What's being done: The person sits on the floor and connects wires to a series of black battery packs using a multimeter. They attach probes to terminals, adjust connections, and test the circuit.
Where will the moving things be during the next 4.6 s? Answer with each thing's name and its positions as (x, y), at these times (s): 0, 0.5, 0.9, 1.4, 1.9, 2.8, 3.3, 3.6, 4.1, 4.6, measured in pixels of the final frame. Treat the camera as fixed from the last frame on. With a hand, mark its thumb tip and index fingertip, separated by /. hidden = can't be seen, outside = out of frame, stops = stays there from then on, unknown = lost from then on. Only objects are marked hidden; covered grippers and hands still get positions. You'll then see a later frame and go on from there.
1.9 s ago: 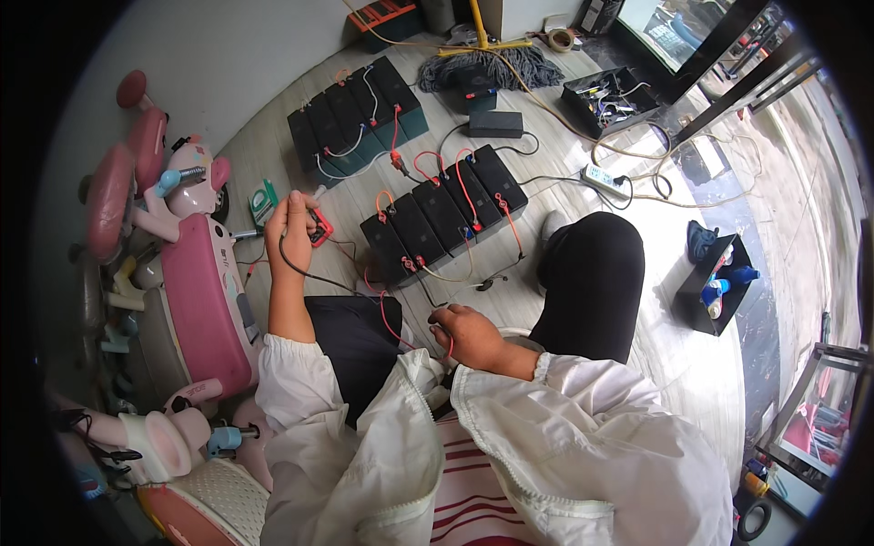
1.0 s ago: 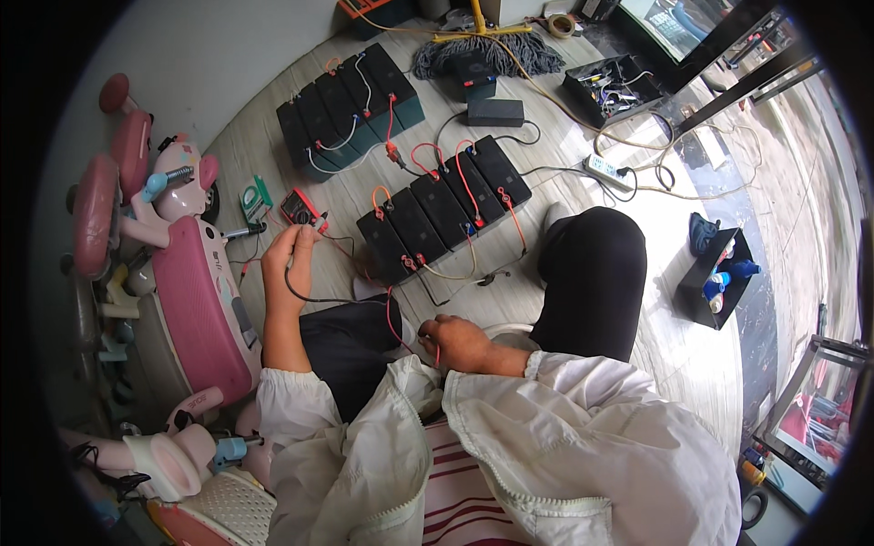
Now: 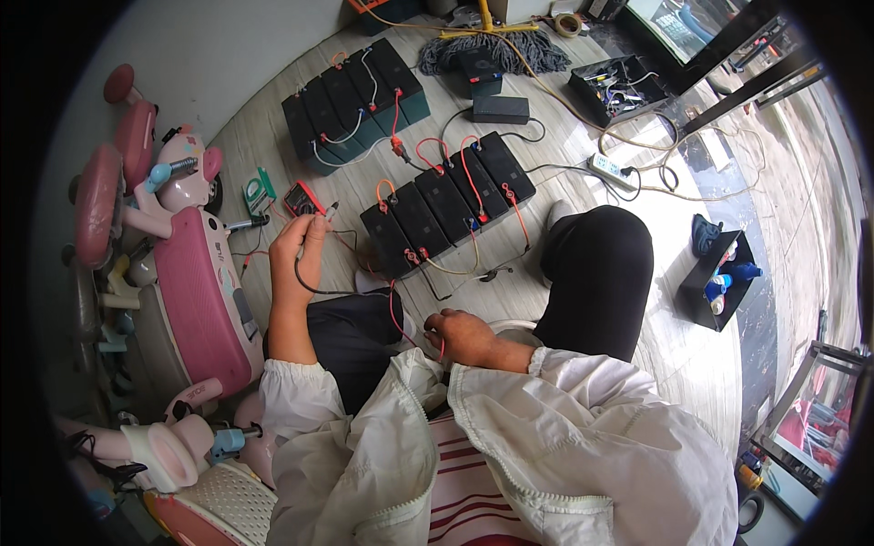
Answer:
grey multimeter probe with black lead: (321, 216) (320, 218) (322, 217) (327, 229) (329, 229) (333, 227) (352, 240) (353, 240) (355, 224) (369, 223)
red-tipped multimeter probe with red lead: (441, 337) (441, 338) (442, 337) (440, 291) (439, 298) (436, 290) (424, 273) stops
left hand: (320, 217)/(322, 225) (321, 219)/(322, 227) (322, 219)/(323, 225) (335, 228)/(330, 224) (339, 227)/(335, 226) (341, 230)/(340, 225) (358, 249)/(360, 236) (358, 247)/(360, 236) (363, 227)/(359, 214) (370, 224)/(370, 222)
right hand: (430, 336)/(433, 329) (431, 338)/(433, 328) (432, 337)/(435, 327) (437, 294)/(438, 281) (435, 302)/(434, 291) (434, 296)/(433, 277) (428, 288)/(423, 264) (425, 286)/(420, 262) stops

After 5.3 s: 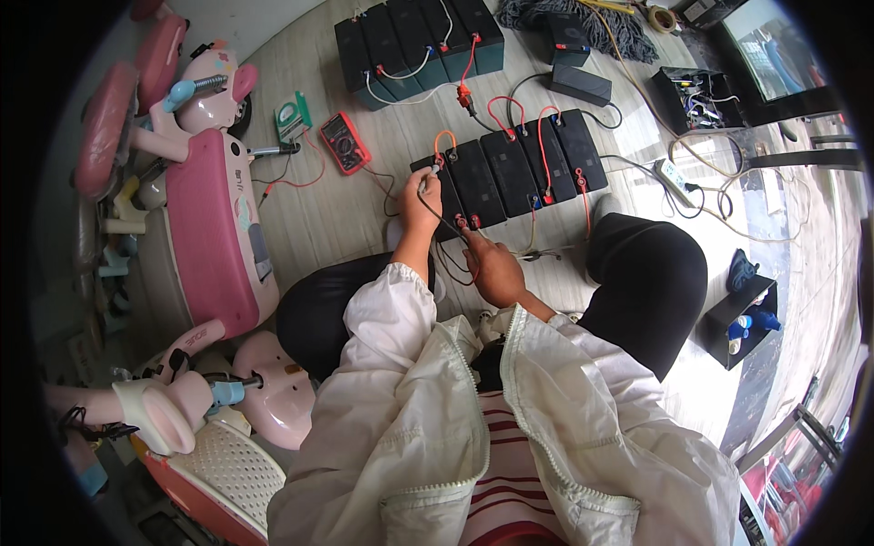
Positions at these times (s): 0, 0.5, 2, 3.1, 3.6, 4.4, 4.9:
left hand: (432, 174)/(429, 171) (434, 174)/(429, 169) (440, 168)/(436, 162) (438, 169)/(435, 164) (436, 169)/(434, 162) (450, 176)/(447, 168) (452, 171)/(448, 162)

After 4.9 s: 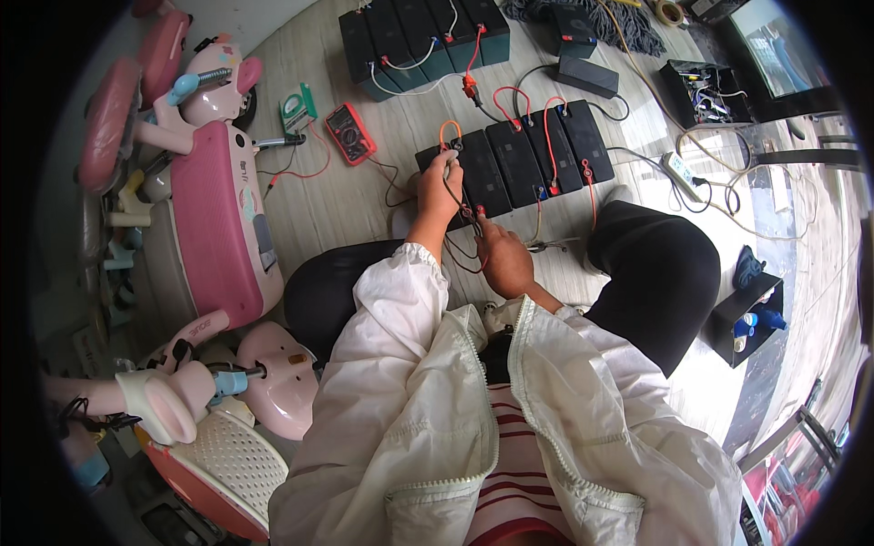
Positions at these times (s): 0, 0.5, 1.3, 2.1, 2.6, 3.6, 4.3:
grey multimeter probe with black lead: (449, 164) (450, 162) (452, 162) (453, 162) (446, 160) (501, 147) (505, 144)
red-tipped multimeter probe with red lead: (482, 227) (481, 226) (482, 225) (482, 225) (487, 219) (542, 210) (540, 208)
left hand: (457, 161)/(454, 152) (457, 159)/(454, 151) (458, 157)/(456, 150) (458, 158)/(456, 151) (453, 152)/(451, 146) (510, 145)/(507, 135) (515, 141)/(511, 133)
right hand: (480, 241)/(484, 219) (480, 240)/(483, 219) (481, 241)/(483, 218) (480, 241)/(484, 218) (490, 230)/(493, 208) (539, 217)/(547, 197) (535, 218)/(543, 197)

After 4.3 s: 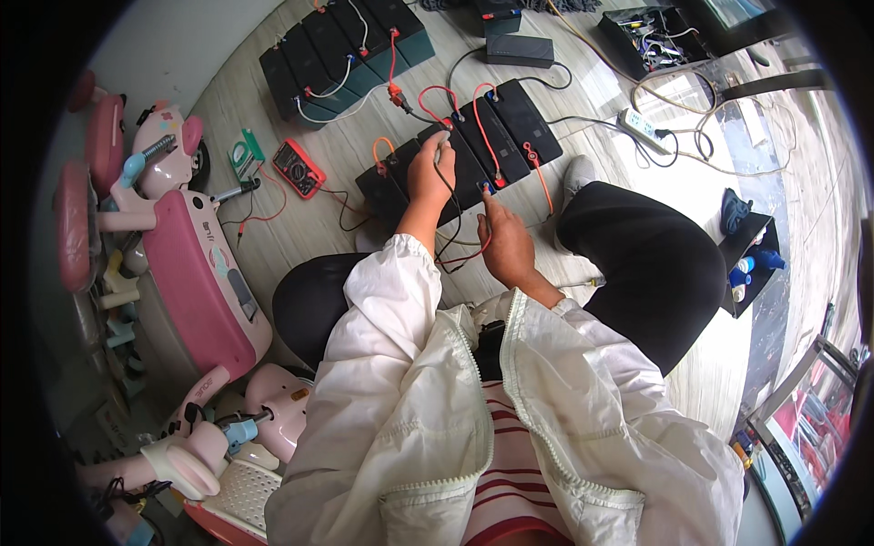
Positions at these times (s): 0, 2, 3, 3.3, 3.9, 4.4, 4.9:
grey multimeter probe with black lead: (440, 147) (453, 132) (442, 146) (440, 144) (448, 138) (450, 134) (456, 131)
red-tipped multimeter probe with red lead: (488, 206) hidden (509, 202) (506, 200) stops
left hand: (447, 143)/(444, 134) (456, 133)/(453, 130) (451, 142)/(448, 133) (450, 141)/(447, 132) (458, 135)/(456, 125) (459, 132)/(456, 123) (462, 127)/(459, 121)

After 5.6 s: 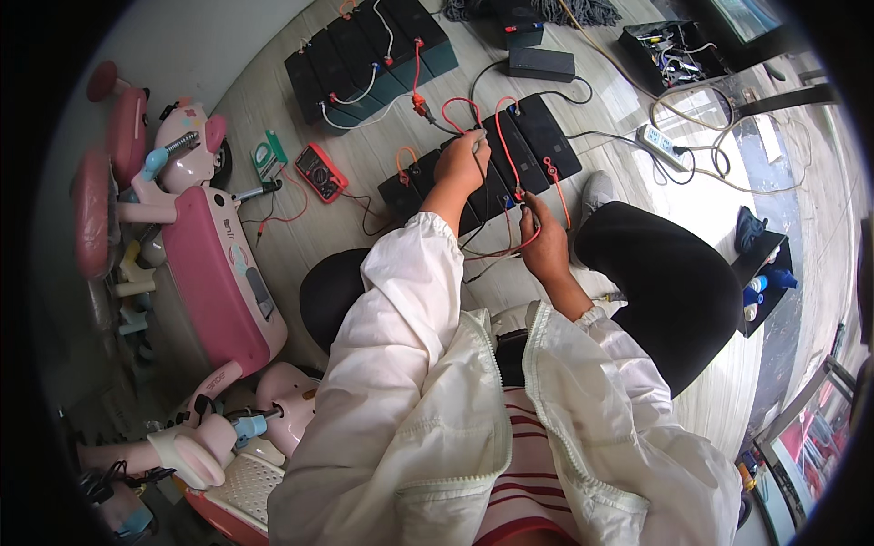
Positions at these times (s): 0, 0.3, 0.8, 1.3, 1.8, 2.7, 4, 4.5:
grey multimeter probe with black lead: (477, 143) (485, 141) (482, 145) (497, 131) (505, 128) (514, 124) (421, 280) (246, 208)
red-tipped multimeter probe with red lead: (530, 210) (555, 197) (557, 196) (557, 194) (560, 194) (561, 194) (448, 276) (251, 186)
left hand: (484, 140)/(482, 134) (494, 138)/(492, 127) (493, 139)/(489, 129) (506, 130)/(504, 117) (516, 126)/(512, 116) (520, 122)/(516, 117) (422, 290)/(441, 257) (244, 209)/(248, 190)
right hand: (526, 211)/(529, 191) (553, 200)/(559, 181) (554, 197)/(560, 180) (552, 195)/(559, 177) (554, 196)/(562, 177) (558, 193)/(561, 178) (456, 292)/(464, 229) (646, 155)/(645, 126)

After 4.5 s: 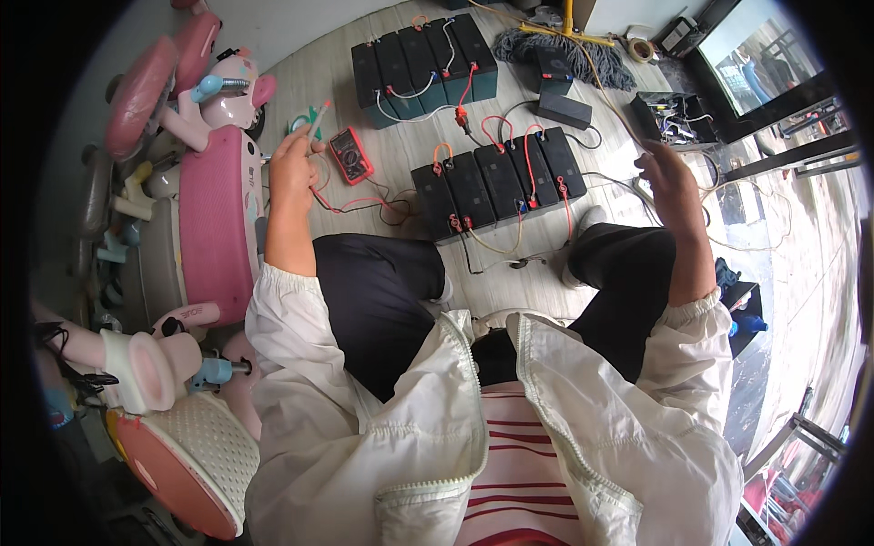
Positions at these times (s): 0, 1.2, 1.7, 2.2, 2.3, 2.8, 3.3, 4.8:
grey multimeter probe with black lead: (303, 141) (347, 142) (358, 146) (354, 142) (352, 142) (352, 142) (349, 145) (589, 232)
red-tipped multimeter probe with red lead: (315, 123) (333, 123) (349, 103) (353, 107) (352, 104) (348, 105) (340, 116) (589, 241)
left hand: (303, 139)/(309, 128) (328, 131)/(335, 126) (332, 129)/(337, 121) (329, 128)/(333, 118) (328, 126)/(331, 117) (324, 127)/(330, 113) (320, 128)/(328, 114) (515, 291)/(494, 281)
right hand: (643, 157)/(642, 142) (612, 194)/(610, 187) (615, 192)/(611, 187) (616, 195)/(613, 189) (617, 195)/(613, 189) (618, 194)/(618, 189) (620, 192)/(619, 184) (595, 261)/(589, 252)

